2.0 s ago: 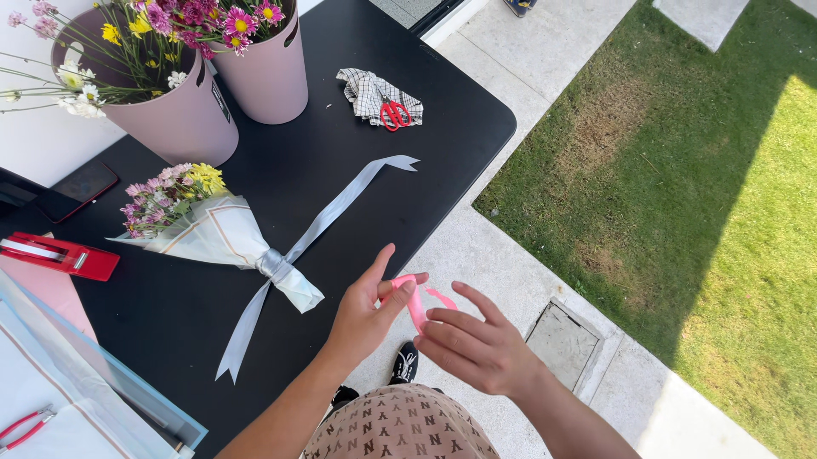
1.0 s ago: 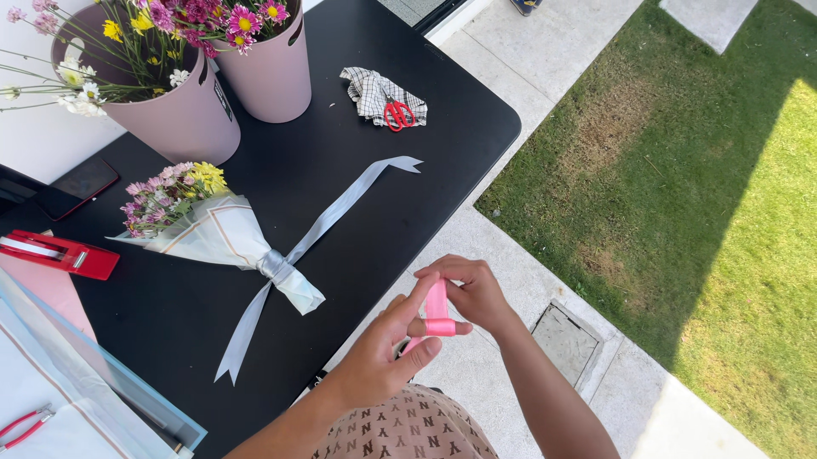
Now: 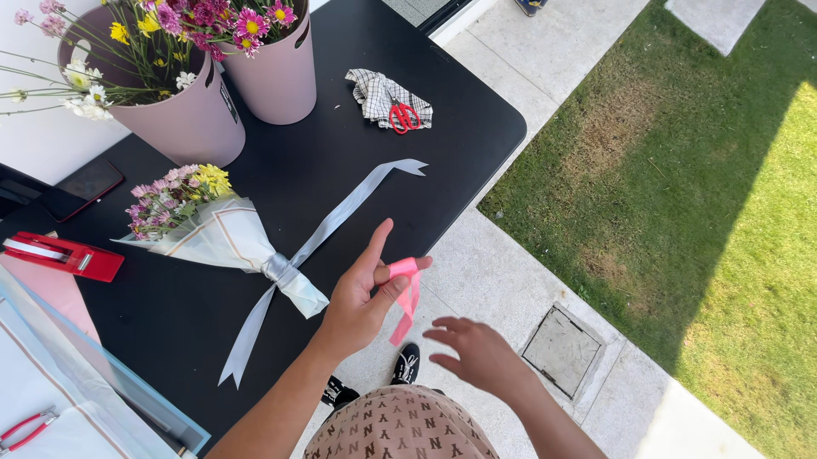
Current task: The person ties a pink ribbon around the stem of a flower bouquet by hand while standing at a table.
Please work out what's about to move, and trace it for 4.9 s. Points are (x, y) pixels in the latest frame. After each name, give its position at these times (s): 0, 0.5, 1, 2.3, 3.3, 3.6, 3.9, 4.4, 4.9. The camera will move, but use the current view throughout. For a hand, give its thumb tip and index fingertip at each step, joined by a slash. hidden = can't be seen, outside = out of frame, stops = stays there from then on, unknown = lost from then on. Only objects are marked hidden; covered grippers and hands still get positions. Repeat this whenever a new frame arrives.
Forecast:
pink satin ribbon: (407, 286) (426, 274) (476, 216) (489, 281) (460, 258) (453, 256) (467, 236) (473, 263) (456, 286)
left hand: (402, 277)/(390, 221) (423, 285)/(417, 227) (477, 204)/(471, 147) (512, 303)/(465, 244) (474, 242)/(454, 232) (471, 241)/(449, 249) (489, 254)/(468, 279) (504, 288)/(476, 306) (483, 291)/(486, 232)
right hand: (431, 357)/(427, 336) (419, 286)/(412, 282) (485, 239)/(477, 238) (516, 261)/(492, 266) (465, 354)/(458, 354) (471, 361)/(465, 339) (487, 273)/(460, 267) (443, 316)/(435, 302) (450, 358)/(448, 355)

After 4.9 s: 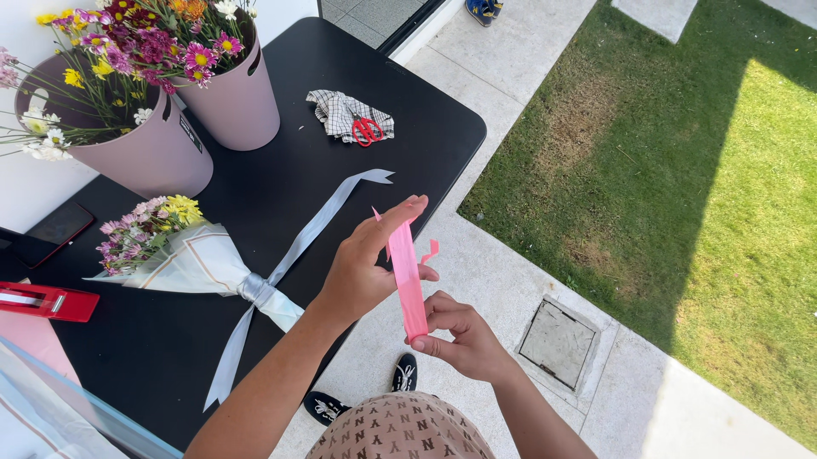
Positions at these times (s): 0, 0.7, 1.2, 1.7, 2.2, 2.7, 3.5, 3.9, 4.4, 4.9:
pink satin ribbon: (406, 274) (404, 275) (406, 272) (426, 314) (405, 286) (393, 254) (392, 240) (395, 251) (405, 288) (413, 302)
left hand: (432, 276)/(422, 218) (433, 305)/(394, 182) (413, 303)/(393, 186) (453, 385)/(422, 243) (435, 327)/(381, 228) (415, 264)/(411, 223) (413, 267)/(414, 260) (405, 278)/(416, 277) (431, 326)/(395, 217) (445, 360)/(400, 231)
right hand: (409, 344)/(408, 343) (398, 353)/(393, 353) (392, 336)/(387, 335) (434, 242)/(419, 243) (427, 246)/(417, 252) (423, 334)/(409, 329) (423, 294)/(422, 264) (391, 297)/(393, 312) (395, 281)/(388, 284) (408, 245)/(395, 244)

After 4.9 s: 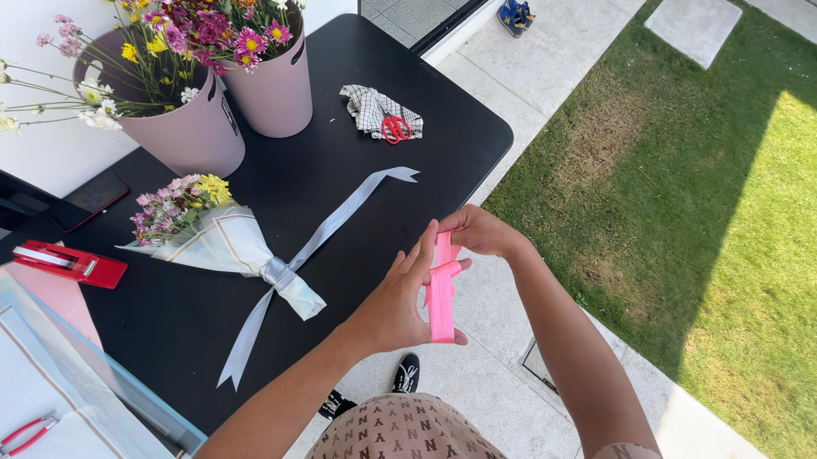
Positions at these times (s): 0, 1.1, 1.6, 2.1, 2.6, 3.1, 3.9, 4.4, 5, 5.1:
pink satin ribbon: (440, 296) (414, 261) (415, 244) (431, 240) (418, 233) (432, 245) (424, 235) (425, 242) (443, 295) (441, 295)
left hand: (472, 353)/(438, 224) (420, 278)/(414, 240) (440, 259)/(414, 203) (445, 252)/(433, 208) (446, 253)/(423, 207) (447, 251)/(434, 212) (453, 263)/(426, 184) (454, 273)/(421, 168) (460, 339)/(451, 225) (462, 341)/(447, 226)
right hand: (436, 241)/(423, 239) (463, 314)/(445, 300) (420, 417)/(416, 389) (434, 277)/(437, 258) (435, 308)/(425, 306) (454, 268)/(429, 268) (451, 305)/(428, 309) (414, 311)/(410, 309) (443, 250)/(437, 250) (445, 247)/(438, 244)

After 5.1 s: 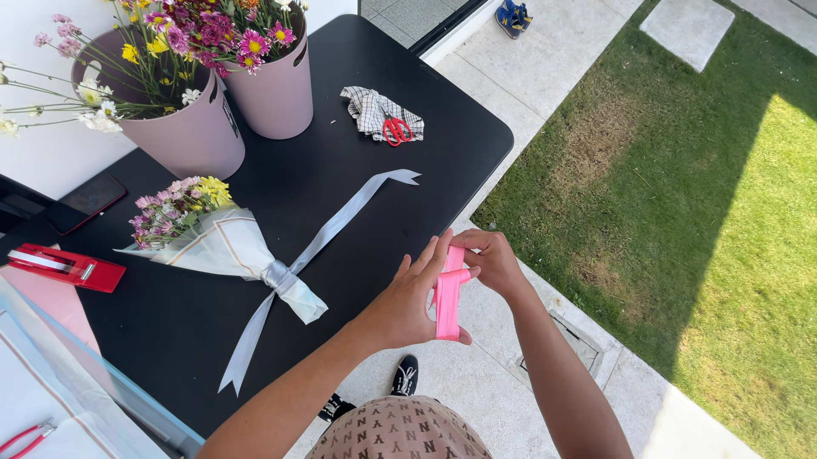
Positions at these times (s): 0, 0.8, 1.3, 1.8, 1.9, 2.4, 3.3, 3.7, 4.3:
left hand: (471, 345)/(455, 230) (476, 350)/(457, 236) (474, 350)/(455, 239) (464, 336)/(444, 234) (466, 336)/(446, 232) (455, 317)/(438, 235) (446, 318)/(437, 228) (446, 319)/(439, 231) (444, 325)/(444, 233)
right hand: (450, 250)/(443, 247) (456, 253)/(446, 245) (466, 251)/(455, 243) (492, 265)/(481, 251) (489, 271)/(478, 257) (439, 320)/(426, 302) (444, 309)/(427, 309) (450, 303)/(440, 308) (447, 317)/(428, 312)

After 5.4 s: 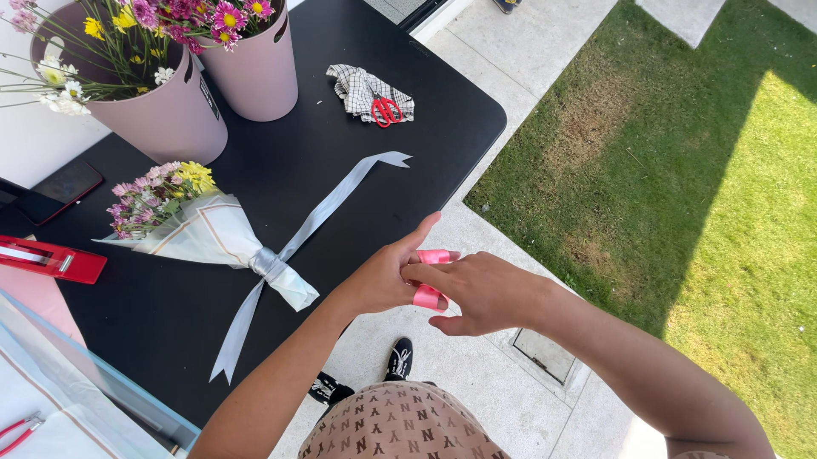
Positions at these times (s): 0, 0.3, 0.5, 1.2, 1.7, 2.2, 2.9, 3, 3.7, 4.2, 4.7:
pink satin ribbon: (429, 283) (425, 297) (422, 298) (346, 298) (321, 278) (314, 270) (310, 281) (311, 283) (301, 296) (272, 305) (259, 314)
left hand: (440, 308)/(437, 214) (433, 311)/(439, 233) (427, 313)/(434, 239) (361, 309)/(357, 245) (341, 294)/(333, 234) (334, 291)/(318, 224) (319, 310)/(298, 222) (316, 313)/(298, 223) (308, 331)/(290, 230) (271, 352)/(260, 237) (260, 357)/(246, 245)
right hand: (439, 319)/(410, 276) (448, 310)/(402, 266) (438, 324)/(395, 273) (361, 310)/(306, 279) (336, 304)/(337, 293) (335, 291)/(333, 292) (332, 299)/(329, 284) (331, 299)/(329, 291) (332, 318)/(338, 299) (315, 329)/(321, 329) (334, 308)/(342, 327)

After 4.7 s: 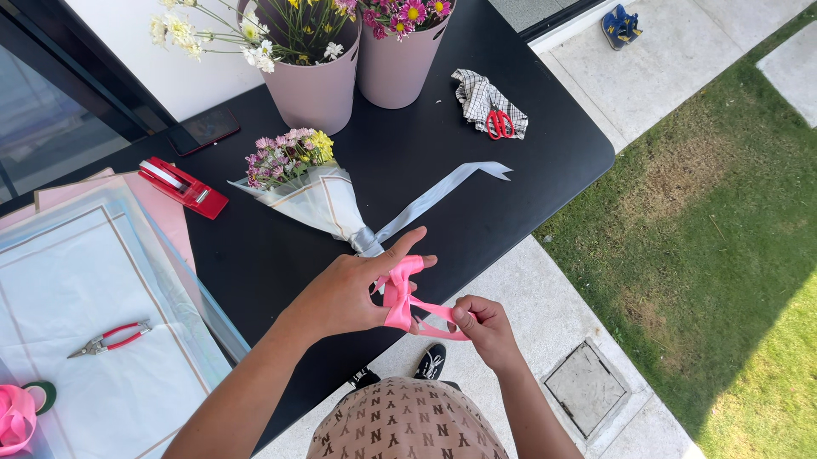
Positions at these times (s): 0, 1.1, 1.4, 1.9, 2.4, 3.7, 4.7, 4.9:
pink satin ribbon: (400, 293) (414, 293) (406, 297) (400, 310) (397, 313) (403, 325) (431, 296) (435, 290)
left hand: (416, 337)/(429, 230) (431, 337)/(434, 226) (424, 343)/(422, 214) (413, 358)/(416, 224) (407, 358)/(414, 228) (418, 357)/(420, 248) (455, 316)/(435, 223) (453, 305)/(440, 221)
right hand: (453, 305)/(455, 325) (464, 307)/(466, 328) (471, 306)/(472, 327) (481, 306)/(483, 328) (485, 308)/(490, 329) (429, 315)/(422, 283) (434, 284)/(437, 266) (447, 275)/(441, 258)

